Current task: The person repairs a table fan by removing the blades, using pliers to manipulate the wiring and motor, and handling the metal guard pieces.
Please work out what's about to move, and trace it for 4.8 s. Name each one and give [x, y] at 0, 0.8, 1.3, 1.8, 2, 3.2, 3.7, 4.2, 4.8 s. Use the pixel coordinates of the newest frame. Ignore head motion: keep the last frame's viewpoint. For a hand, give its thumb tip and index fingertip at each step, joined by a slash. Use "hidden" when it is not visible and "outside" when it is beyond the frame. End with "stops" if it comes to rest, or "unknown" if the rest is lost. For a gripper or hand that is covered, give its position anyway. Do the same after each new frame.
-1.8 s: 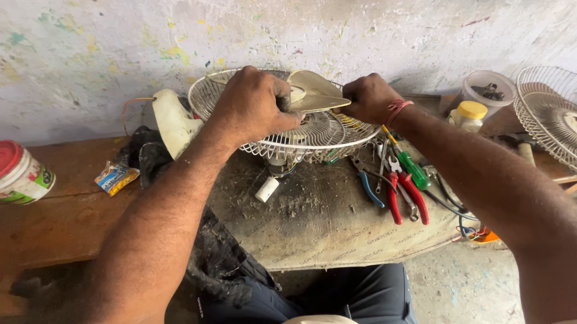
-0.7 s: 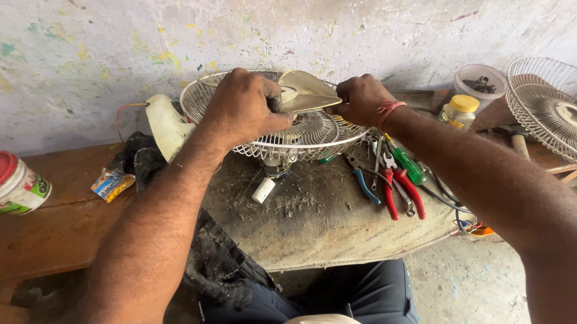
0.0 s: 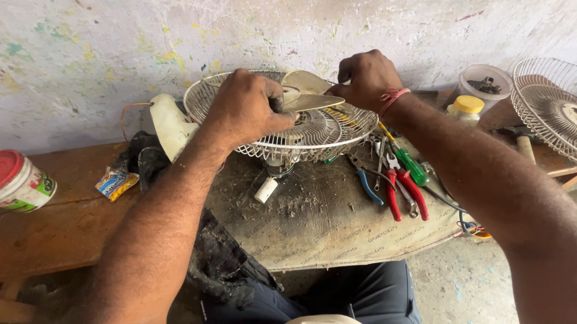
right hand: [332, 90]/[345, 82] [342, 101]/[336, 99] [333, 110]/[341, 105] [334, 109]/[338, 106] [329, 113]/[337, 109] [332, 94]/[341, 90] [338, 90]/[337, 89] [333, 96]/[330, 93] [329, 106]/[339, 96]

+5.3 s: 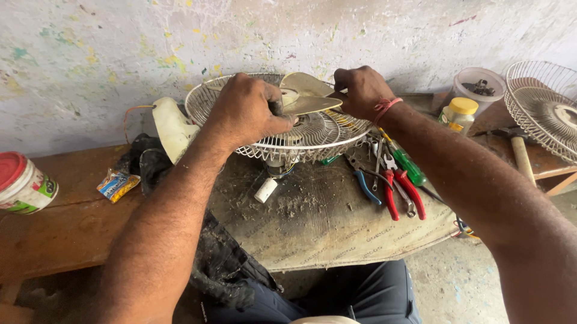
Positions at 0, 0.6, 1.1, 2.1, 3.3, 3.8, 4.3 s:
right hand: [333, 98]/[339, 89] [324, 94]/[330, 90] [334, 104]/[333, 101] [332, 107]/[336, 100] [339, 101]/[340, 99] [332, 112]/[331, 105] [336, 110]/[337, 102]

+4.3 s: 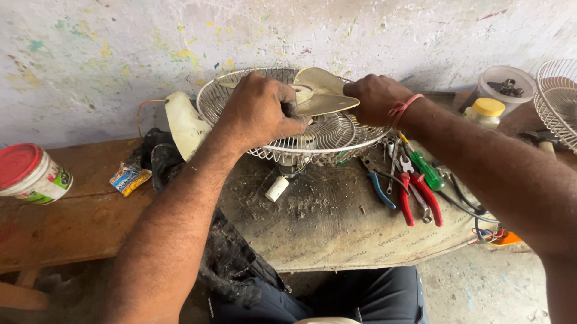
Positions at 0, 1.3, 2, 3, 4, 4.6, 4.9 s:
right hand: [350, 108]/[352, 100] [355, 100]/[357, 94] [346, 107]/[351, 103] [352, 101]/[356, 97] [345, 106]/[348, 100] [347, 94]/[353, 94] [340, 81]/[353, 85]

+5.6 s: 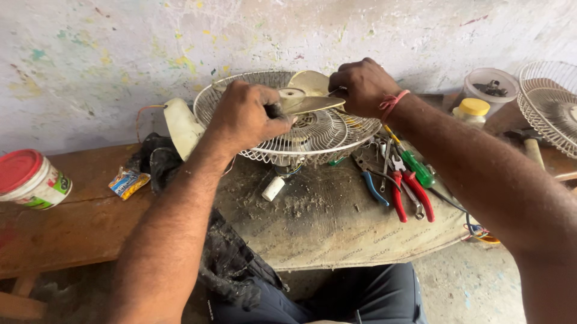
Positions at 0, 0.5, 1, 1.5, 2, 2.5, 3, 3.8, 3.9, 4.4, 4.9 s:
right hand: [333, 91]/[333, 91] [332, 90]/[342, 86] [345, 101]/[343, 104] [340, 108]/[342, 106] [352, 105]/[353, 103] [334, 91]/[343, 84] [331, 92]/[335, 92] [343, 103]/[342, 103] [347, 104]/[344, 103] [347, 104]/[349, 99] [342, 91]/[343, 94]

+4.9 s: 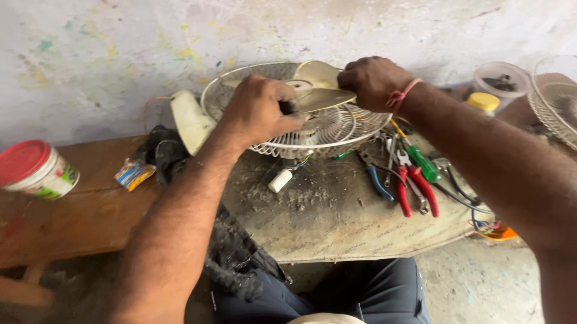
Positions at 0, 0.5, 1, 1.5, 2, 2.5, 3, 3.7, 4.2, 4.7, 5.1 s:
right hand: [346, 87]/[347, 90] [344, 99]/[344, 98] [346, 99]/[347, 94] [344, 87]/[350, 91] [345, 95]/[340, 92] [340, 97]/[345, 95] [347, 96]/[349, 90] [345, 96]/[353, 94] [344, 90]/[349, 94] [344, 99]/[347, 98] [341, 100]/[346, 99]

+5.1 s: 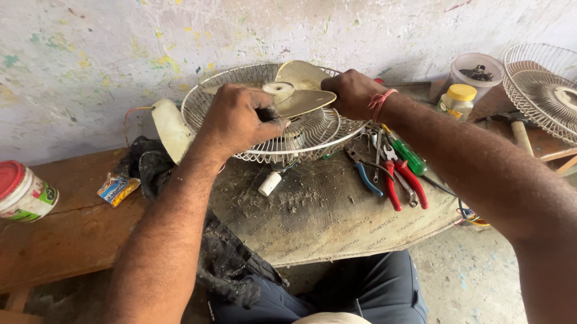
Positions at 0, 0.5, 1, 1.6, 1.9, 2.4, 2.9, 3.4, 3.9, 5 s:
right hand: [324, 99]/[329, 98] [336, 99]/[333, 95] [331, 93]/[332, 89] [331, 93]/[334, 91] [323, 100]/[330, 97] [329, 95]/[333, 96] [329, 97]/[332, 95] [338, 100]/[336, 97] [324, 95]/[328, 86] [334, 98]/[328, 94]

